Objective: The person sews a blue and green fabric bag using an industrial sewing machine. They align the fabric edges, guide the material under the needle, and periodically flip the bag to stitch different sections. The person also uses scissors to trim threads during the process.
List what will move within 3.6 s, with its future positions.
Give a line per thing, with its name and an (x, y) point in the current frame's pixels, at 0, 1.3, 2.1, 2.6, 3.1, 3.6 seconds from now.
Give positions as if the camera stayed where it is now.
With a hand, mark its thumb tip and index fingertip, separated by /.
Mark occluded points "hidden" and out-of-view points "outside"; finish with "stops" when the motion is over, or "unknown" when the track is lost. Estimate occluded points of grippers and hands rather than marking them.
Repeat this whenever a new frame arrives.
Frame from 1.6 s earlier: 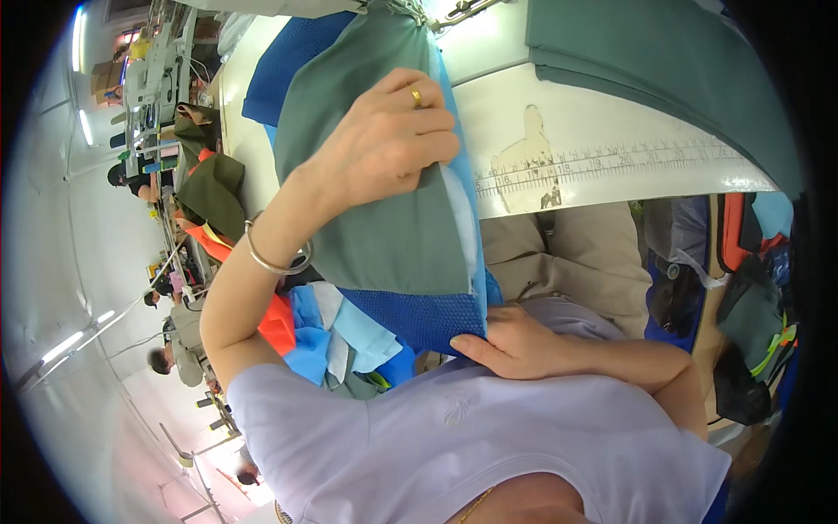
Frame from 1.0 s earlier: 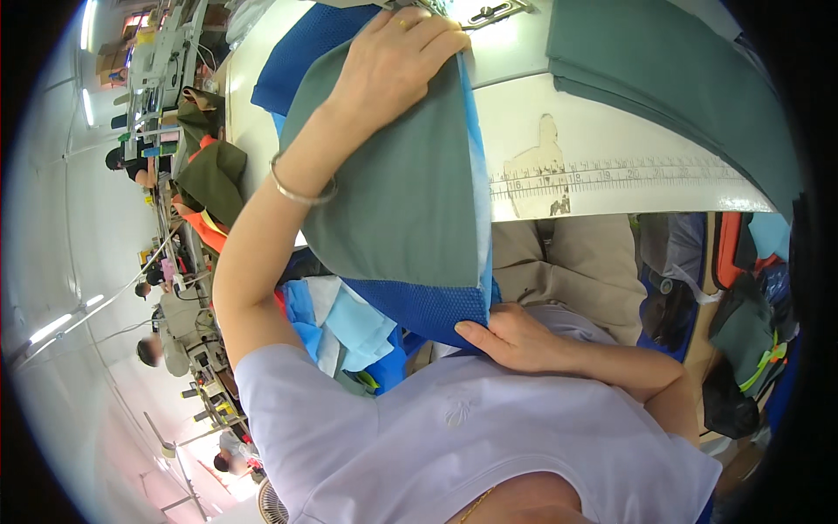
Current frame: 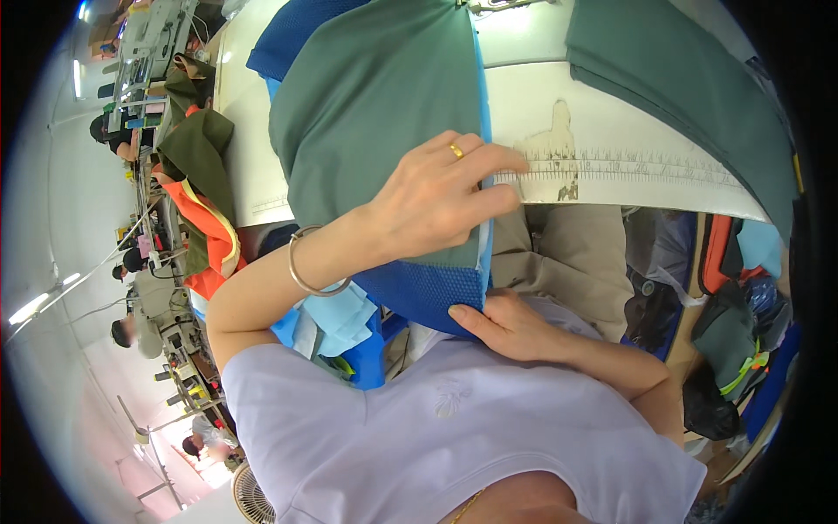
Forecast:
blue and green fabric bag: (382, 177) (394, 153) (391, 160) (395, 167) stops
left hand: (477, 198)/(498, 200) (459, 105)/(488, 75) (438, 116)/(468, 87) (482, 106)/(482, 107) (442, 116)/(471, 91) (446, 126)/(481, 94)
right hand: (450, 312)/(462, 324) (455, 295)/(445, 295) (450, 284)/(436, 272) (443, 287)/(450, 299) (445, 310)/(431, 302) (447, 306)/(435, 288)

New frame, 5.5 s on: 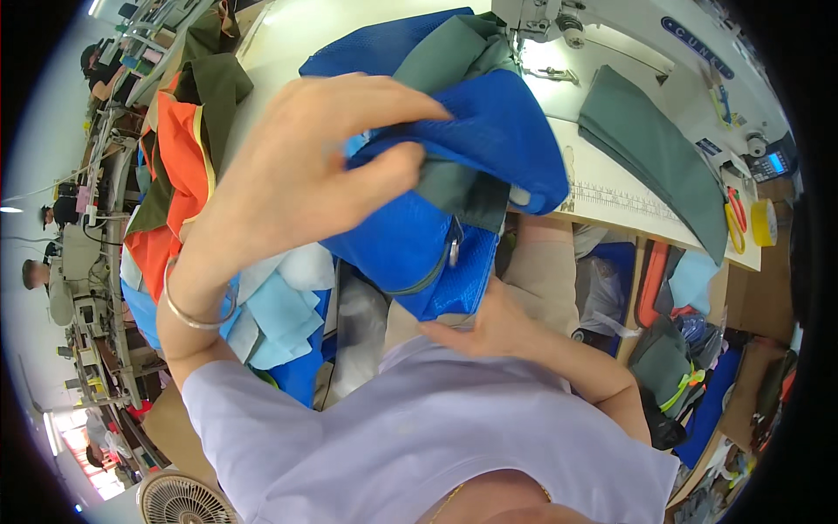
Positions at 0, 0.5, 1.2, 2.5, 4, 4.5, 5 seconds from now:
blue and green fabric bag: (439, 151) (419, 154) (413, 137) (407, 130) (412, 112) stops
left hand: (402, 166)/(434, 103) (396, 39)/(423, 17) (469, 117)/(493, 90) (501, 109)/(510, 86) (504, 107)/(497, 101) (497, 96)/(505, 83) (492, 100)/(504, 80)
right hand: (424, 327)/(422, 299) (427, 322)/(421, 315) (427, 287)/(435, 318) (404, 273)/(428, 308) (506, 175)/(502, 154) (517, 164)/(516, 150) (516, 182)/(513, 160)

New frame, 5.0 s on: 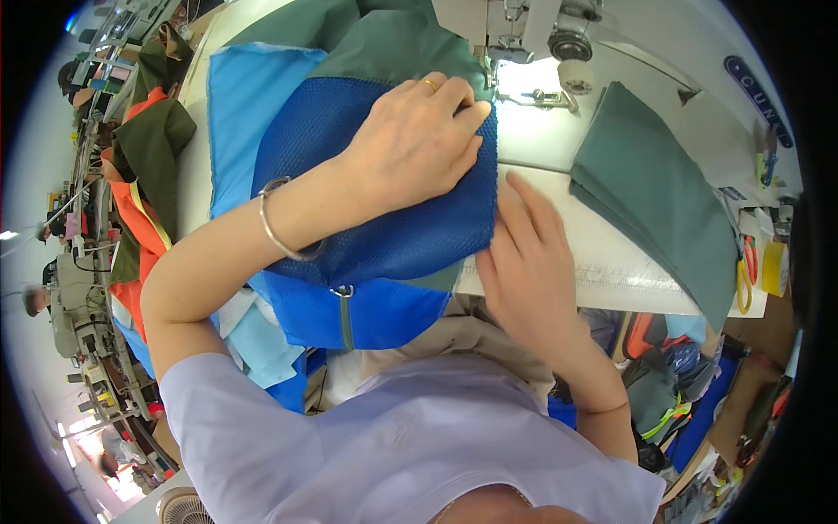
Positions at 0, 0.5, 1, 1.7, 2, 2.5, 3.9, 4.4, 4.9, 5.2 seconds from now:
blue and green fabric bag: (360, 157) (366, 178) (369, 191) (370, 181) (367, 190) (367, 177) (381, 184) (374, 173) (375, 163) (371, 152)
left hand: (465, 137)/(482, 109) (366, 256)/(423, 229) (376, 250)/(390, 218) (385, 249)/(390, 210) (286, 153)/(280, 156) (288, 158)/(292, 145) (306, 225)/(336, 193) (385, 273)/(449, 252) (377, 276)/(419, 254) (376, 278)/(420, 252)
right hand: (489, 246)/(486, 218) (407, 343)/(400, 317) (399, 374)/(388, 373) (405, 393)/(403, 395) (401, 365)/(386, 345) (404, 349)/(379, 326) (345, 403)/(378, 401) (369, 386)/(399, 382) (484, 223)/(479, 189) (481, 230)/(474, 197)

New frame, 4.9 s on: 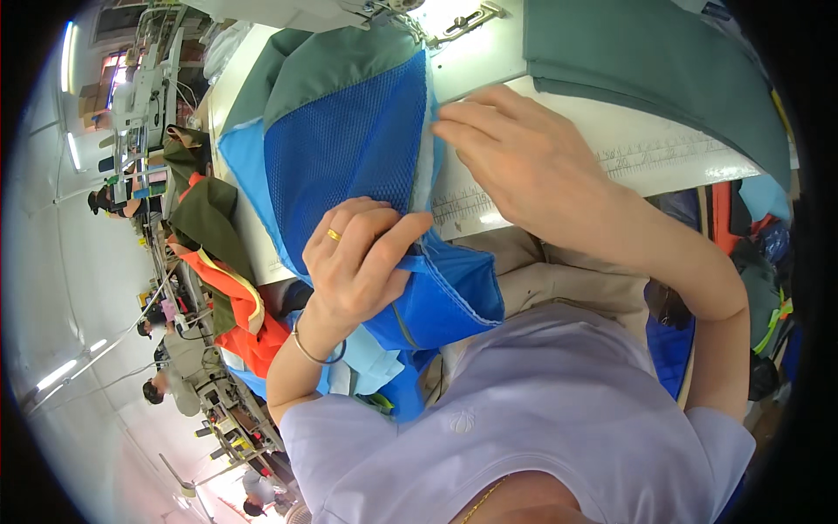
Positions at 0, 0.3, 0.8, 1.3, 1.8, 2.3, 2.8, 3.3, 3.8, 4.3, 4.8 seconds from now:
blue and green fabric bag: (347, 157) (345, 150) (355, 160) (359, 163) (358, 168) (360, 162) (354, 138) (354, 140) (353, 136) (337, 125) (339, 114)
left hand: (399, 248)/(418, 214) (397, 250)/(416, 212) (376, 221)/(385, 180) (426, 239)/(443, 194) (440, 244)/(457, 190) (451, 257)/(460, 192) (465, 204)/(463, 133) (447, 207)/(463, 172) (453, 204)/(466, 171) (441, 136)/(448, 106) (420, 99)/(430, 68)
right hand: (473, 162)/(450, 133) (484, 170)/(462, 143) (510, 206)/(486, 175) (496, 241)/(478, 217) (506, 246)/(496, 227) (515, 246)/(501, 228) (522, 185)/(500, 160) (520, 245)/(496, 225) (523, 246)/(499, 219) (503, 173)/(480, 148) (486, 146)/(469, 128)

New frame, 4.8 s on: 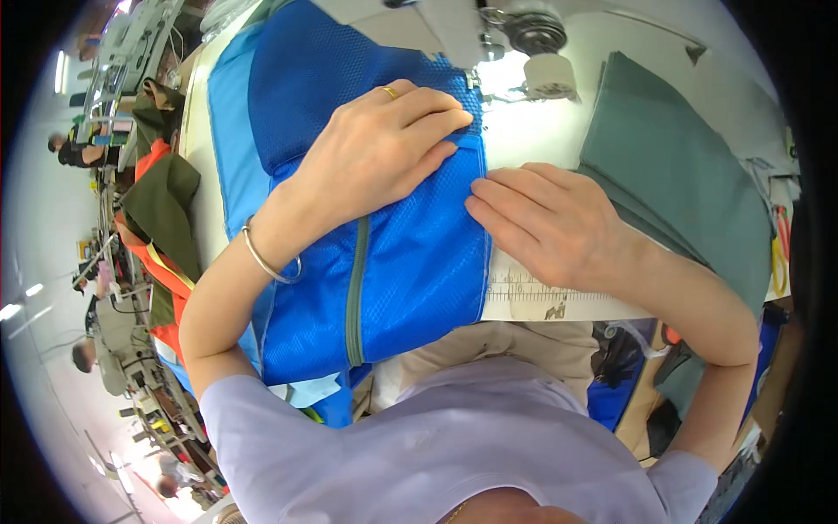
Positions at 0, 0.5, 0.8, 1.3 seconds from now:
left hand: (441, 147)/(467, 118) (447, 120)/(453, 107) (426, 138)/(455, 125) (436, 142)/(464, 126)
right hand: (498, 223)/(490, 203) (493, 230)/(496, 219) (491, 232)/(499, 222) (497, 232)/(494, 217)

